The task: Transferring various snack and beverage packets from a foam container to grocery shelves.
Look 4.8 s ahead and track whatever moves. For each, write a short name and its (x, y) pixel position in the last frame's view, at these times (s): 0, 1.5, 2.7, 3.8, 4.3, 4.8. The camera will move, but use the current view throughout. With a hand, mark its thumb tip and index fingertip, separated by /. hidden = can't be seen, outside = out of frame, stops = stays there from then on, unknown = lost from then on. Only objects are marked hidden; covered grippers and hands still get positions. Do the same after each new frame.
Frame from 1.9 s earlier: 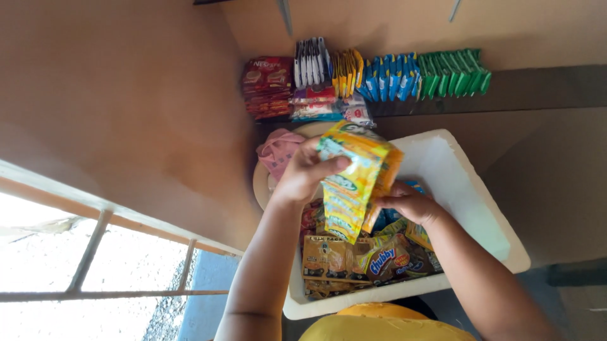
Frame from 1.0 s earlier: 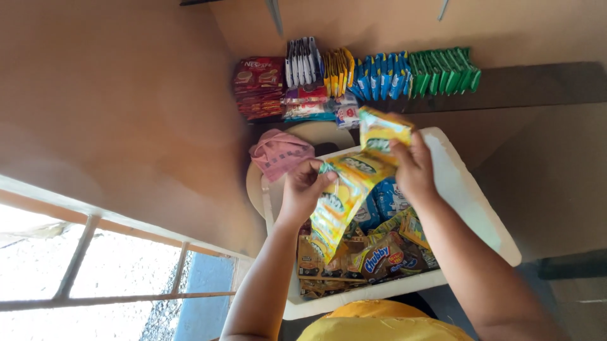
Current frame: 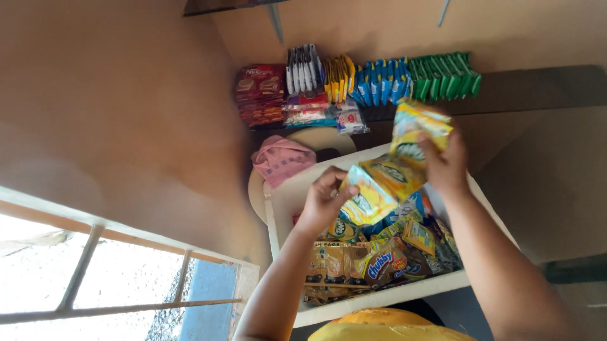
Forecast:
long yellow Tang sachet strip: (394, 170) (385, 166) (336, 63) (325, 64) hidden hidden
left hand: (358, 189)/(355, 182) (369, 155)/(359, 157) (349, 78)/(323, 63) (333, 87)/(318, 65) (366, 152)/(359, 136) (388, 247)/(383, 237)
right hand: (421, 137)/(429, 121) (422, 146)/(388, 138) (345, 89)/(344, 50) (338, 93)/(345, 62) (374, 147)/(376, 131) (419, 250)/(417, 218)

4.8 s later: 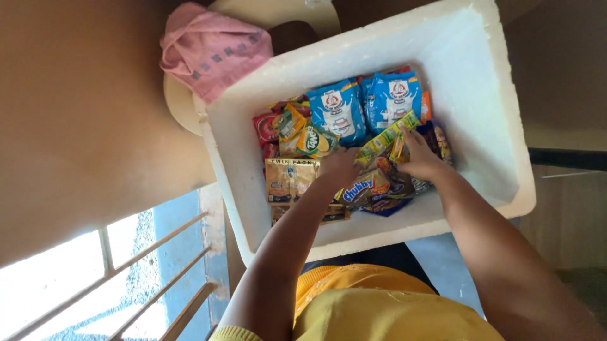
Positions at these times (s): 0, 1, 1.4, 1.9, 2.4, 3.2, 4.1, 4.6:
short yellow Tang sachet strip: (402, 149) (381, 136) (362, 141) (372, 161) (382, 174) (360, 149) (370, 142) (386, 173)
green and orange Tang sachet: (313, 142) (322, 144) (315, 138) (360, 142) (399, 126) (365, 126) hidden hidden
green and orange Tang sachet: (290, 122) (290, 122) (290, 122) (290, 122) (290, 122) (290, 122) (314, 110) (351, 109)
left hand: (362, 166)/(357, 151) (321, 142)/(315, 120) (308, 136)/(297, 115) (354, 126)/(345, 114) (365, 144)/(347, 118) (333, 147)/(338, 136) (301, 117)/(299, 114) (307, 95)/(323, 81)
right hand: (399, 166)/(405, 125) (396, 107)/(372, 114) (360, 135)/(373, 103) (397, 121)/(374, 92) (422, 107)/(393, 81) (386, 145)/(357, 110) (405, 120)/(369, 105) (417, 140)/(375, 110)

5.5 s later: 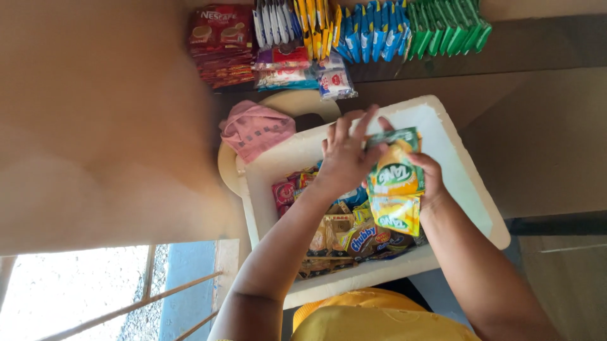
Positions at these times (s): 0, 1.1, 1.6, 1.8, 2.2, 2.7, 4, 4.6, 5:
short yellow Tang sachet strip: (396, 208) (398, 113) outside outside outside outside outside hidden hidden
green and orange Tang sachet: (398, 185) (393, 119) (378, 17) (363, 8) (348, 12) (346, 6) (345, 12) hidden hidden
green and orange Tang sachet: (395, 163) (400, 111) (385, 10) (370, 2) (354, 5) outside (350, 5) hidden hidden
left hand: (379, 147)/(377, 111) (397, 170)/(393, 134) (380, 53)/(373, 19) (364, 39)/(351, 6) (352, 41)/(333, 12) (352, 35)/(335, 6) (350, 47)/(345, 16) (359, 149)/(356, 135) (350, 232)/(347, 220)
right hand: (412, 154)/(378, 130) (391, 110)/(384, 88) (387, 2)/(369, 3) outside (351, 12)/outside (353, 57)/(353, 4) (348, 64)/(356, 14) (374, 154)/(375, 132) (373, 237)/(367, 216)

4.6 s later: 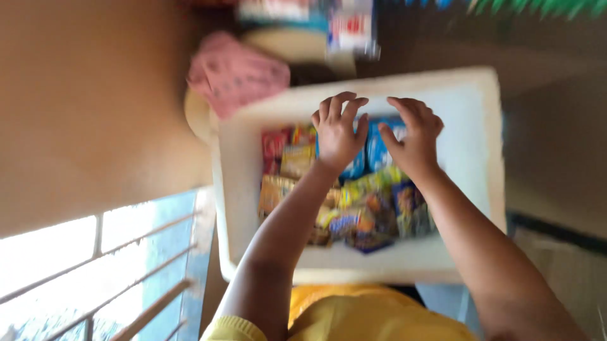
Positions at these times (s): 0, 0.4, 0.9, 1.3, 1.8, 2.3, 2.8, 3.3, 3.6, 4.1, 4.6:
yellow Energen sachet bunch: (297, 160) (297, 160) (297, 160) (297, 160) (308, 168) (305, 178) (298, 203) (305, 188) (324, 186) (301, 198) (343, 231)
yellow Magic Sarap sachet strip: (372, 185) (372, 185) (370, 195) (348, 188) (363, 207) (337, 197) stops
brown Chubby candy bag: (351, 224) (351, 224) (347, 234) (367, 232) (393, 229) stops
gold Twin Pack coffee sachets: (277, 194) (277, 194) (275, 212) (306, 228) stops
narrow yellow-green sachet strip: hidden hidden hidden (362, 206) (357, 219) (354, 212) (357, 211) stops
left hand: (363, 120)/(363, 101) (332, 204)/(332, 190) (329, 229)/(325, 218) (346, 222)/(349, 181) (301, 175)/(300, 169) (315, 183)/(307, 169) (296, 214)/(284, 184) (253, 167)/(259, 143) (274, 170)/(326, 174) (253, 150)/(282, 124) (293, 168)/(287, 130)
right hand: (380, 131)/(389, 103) (355, 217)/(355, 193) (375, 225)/(376, 219) (388, 207)/(394, 201) (427, 229)/(436, 214) (341, 220)/(344, 201) (312, 222)/(318, 166) (329, 185)/(337, 145) (363, 172)/(359, 149) (355, 206)/(370, 145) (380, 227)/(370, 174)

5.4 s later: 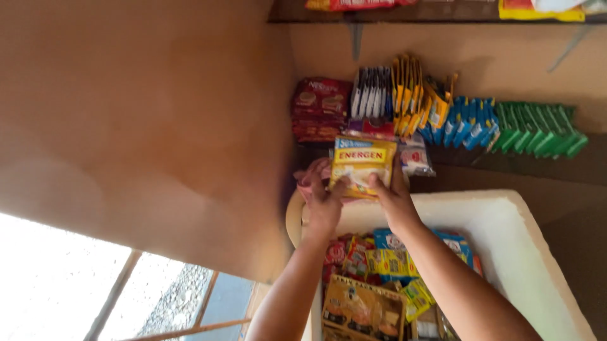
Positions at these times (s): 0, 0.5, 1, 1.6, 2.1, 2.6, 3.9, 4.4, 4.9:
yellow Energen sachet bunch: (362, 167) (327, 88) (325, 92) hidden hidden hidden hidden hidden hidden
yellow Magic Sarap sachet strip: (391, 262) (391, 262) (391, 262) (391, 262) (391, 262) (407, 257) stops
gold three-column coffee sachet strip: (414, 314) (414, 314) (414, 314) (414, 314) (414, 314) (414, 314) (418, 297) (423, 293) (419, 301)
gold Twin Pack coffee sachets: (362, 308) (362, 308) (362, 308) (362, 308) (362, 308) (331, 286) (327, 282) stops
narrow yellow-green sachet strip: (417, 298) (417, 298) (417, 298) (417, 298) (417, 298) (394, 283) (405, 267) stops
left hand: (345, 177)/(330, 163) (315, 92)/(311, 87) (315, 105)/(316, 90) (349, 167)/(354, 156) (380, 334)/(385, 293) (349, 286)/(344, 263) (407, 312)/(380, 274) (406, 302)/(392, 273) (396, 300)/(377, 284)
right hand: (374, 174)/(394, 150) (340, 103)/(347, 79) (336, 105)/(338, 91) (364, 160)/(364, 143) (391, 331)/(382, 299) (434, 298)/(429, 275) (437, 319)/(433, 293) (434, 309)/(431, 290) outside/(423, 328)

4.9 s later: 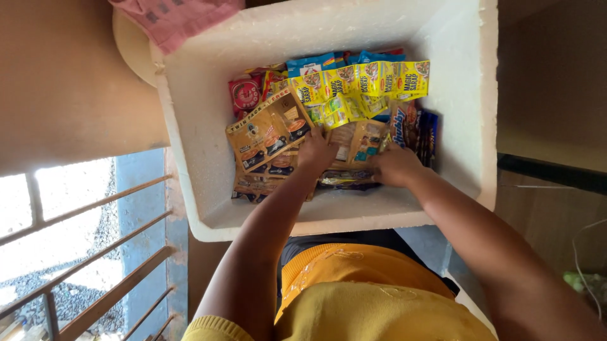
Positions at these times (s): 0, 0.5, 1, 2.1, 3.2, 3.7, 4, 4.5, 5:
gold three-column coffee sachet strip: (360, 145) (369, 149) (375, 148) (381, 103) (395, 59) (360, 111) (381, 133) (370, 80) (346, 121)
brown Chubby candy bag: (402, 124) (402, 121) (406, 129) hidden (350, 205) (350, 205) (350, 205) (350, 205) hidden
left hand: (341, 142)/(321, 129) (354, 146)/(315, 131) (374, 164)/(347, 148) (321, 111)/(303, 81) (319, 126)/(308, 116) (298, 98)/(295, 96) (314, 62)/(311, 71) outside (259, 67)/outside
right hand: (374, 181)/(367, 164) (395, 139)/(398, 125) (396, 136)/(402, 123) (436, 105)/(449, 54) (487, 41)/outside (431, 66)/(442, 45) (403, 119)/(413, 95) (355, 152)/(356, 132) (411, 157)/(408, 134)

